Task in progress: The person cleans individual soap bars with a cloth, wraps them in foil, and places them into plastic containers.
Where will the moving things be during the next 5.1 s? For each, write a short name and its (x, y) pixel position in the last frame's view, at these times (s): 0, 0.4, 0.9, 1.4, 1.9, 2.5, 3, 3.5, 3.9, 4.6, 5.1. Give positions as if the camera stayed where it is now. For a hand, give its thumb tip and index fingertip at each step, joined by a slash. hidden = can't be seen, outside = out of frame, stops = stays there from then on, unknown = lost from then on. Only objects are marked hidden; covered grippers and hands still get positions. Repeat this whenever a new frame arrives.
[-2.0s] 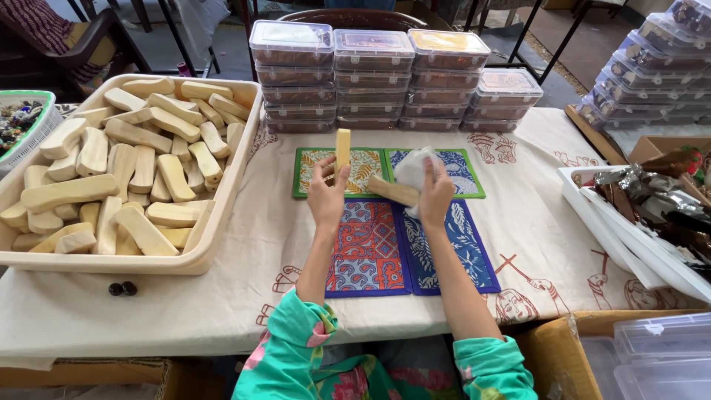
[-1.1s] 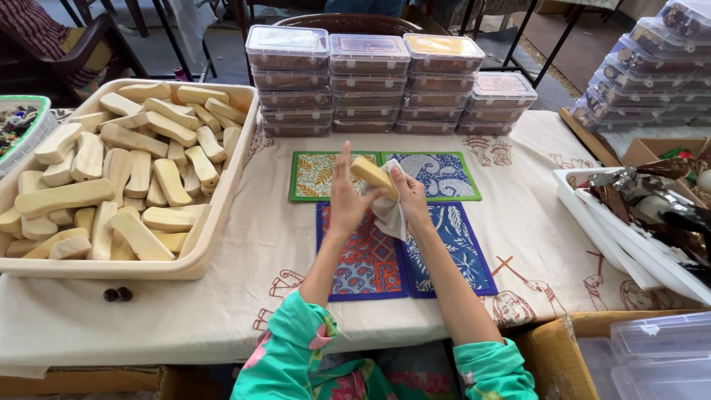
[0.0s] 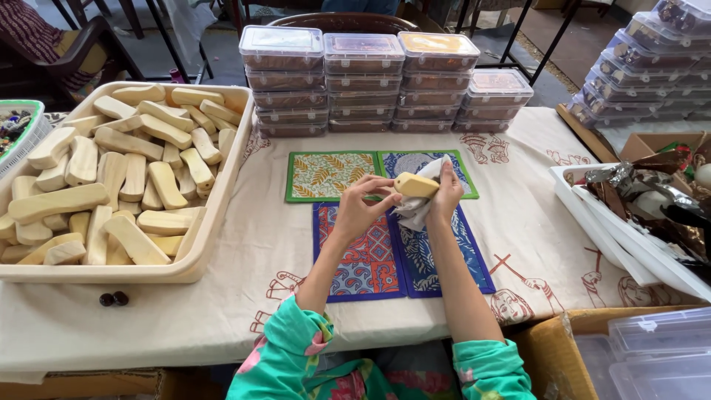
white wiping cloth: (420, 198) (443, 185) (411, 171) (283, 154) (243, 193) (248, 190) stops
pale yellow soap bar: (417, 186) (394, 187) (386, 202) (378, 204) (378, 204) (373, 183) (346, 167) (372, 181) (376, 184) (374, 192) (375, 193)
pale yellow soap bar: (378, 194) (378, 194) (378, 194) (378, 194) (378, 194) (391, 200) (391, 183) (388, 179) (381, 183) (372, 206) (367, 208)
left hand: (397, 196)/(393, 178) (372, 182)/(369, 176) (394, 190)/(371, 157) (298, 167)/(292, 161) (285, 183)/(268, 171) (375, 202)/(371, 179) (345, 169)/(349, 165) (375, 183)/(370, 175) (384, 190)/(373, 179) (367, 206)/(356, 174) (365, 211)/(360, 180)
right hand: (449, 161)/(434, 167) (482, 172)/(458, 169) (428, 163)/(437, 156) (402, 170)/(402, 166) (402, 175)/(404, 167) (413, 167)/(409, 163) (400, 173)/(404, 163) (393, 172)/(389, 164) (389, 178)/(382, 168) (371, 205)/(372, 179) (388, 206)/(387, 181)

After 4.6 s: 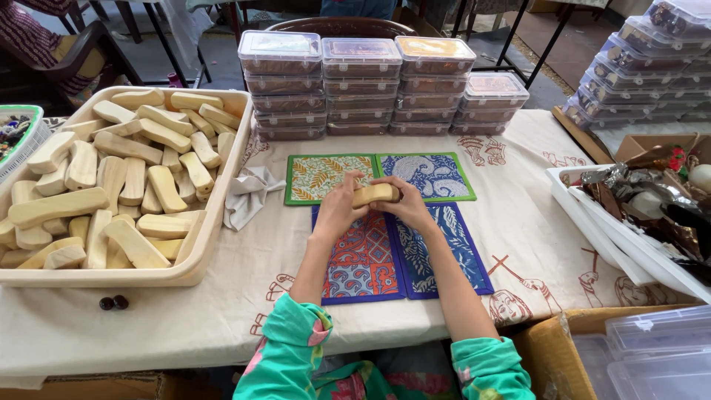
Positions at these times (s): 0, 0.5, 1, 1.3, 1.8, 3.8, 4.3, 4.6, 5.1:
silver foil sheet: hidden hidden hidden hidden hidden (652, 194) (557, 193) (498, 193) (396, 192)
left hand: (367, 208)/(357, 177) (365, 213)/(361, 183) (368, 212)/(363, 183) (368, 211)/(362, 183) (365, 212)/(362, 183) (369, 200)/(358, 187) (370, 201)/(360, 187) (369, 201)/(358, 187) (349, 178)/(339, 149)
right hand: (371, 207)/(372, 182) (388, 208)/(387, 183) (395, 209)/(393, 182) stops

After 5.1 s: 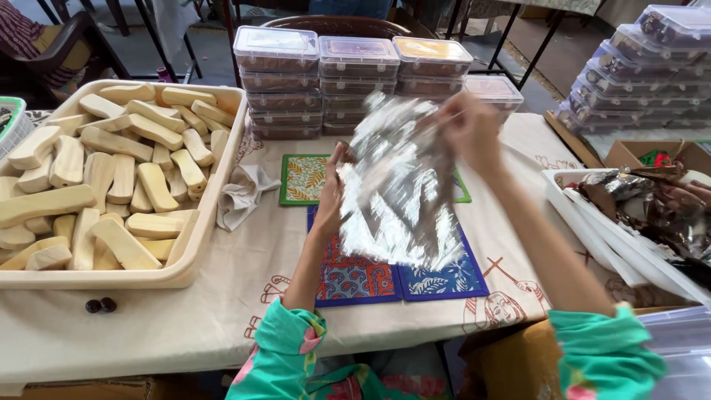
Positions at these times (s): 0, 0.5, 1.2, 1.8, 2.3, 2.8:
silver foil sheet: (398, 189) (308, 292) (17, 336) hidden hidden hidden
copper-brown foil sheet: (428, 183) (361, 191) (377, 163) (372, 170) (377, 182) (389, 166)
left hand: (349, 175)/(339, 145) (360, 180)/(329, 151) (327, 156)/(314, 146) (353, 170)/(327, 153) (350, 174)/(345, 169) (395, 192)/(376, 155)
right hand: (444, 114)/(447, 114) (369, 191)/(366, 161) (397, 154)/(403, 133) (411, 167)/(418, 154) (411, 174)/(411, 154) (407, 172)/(429, 137)

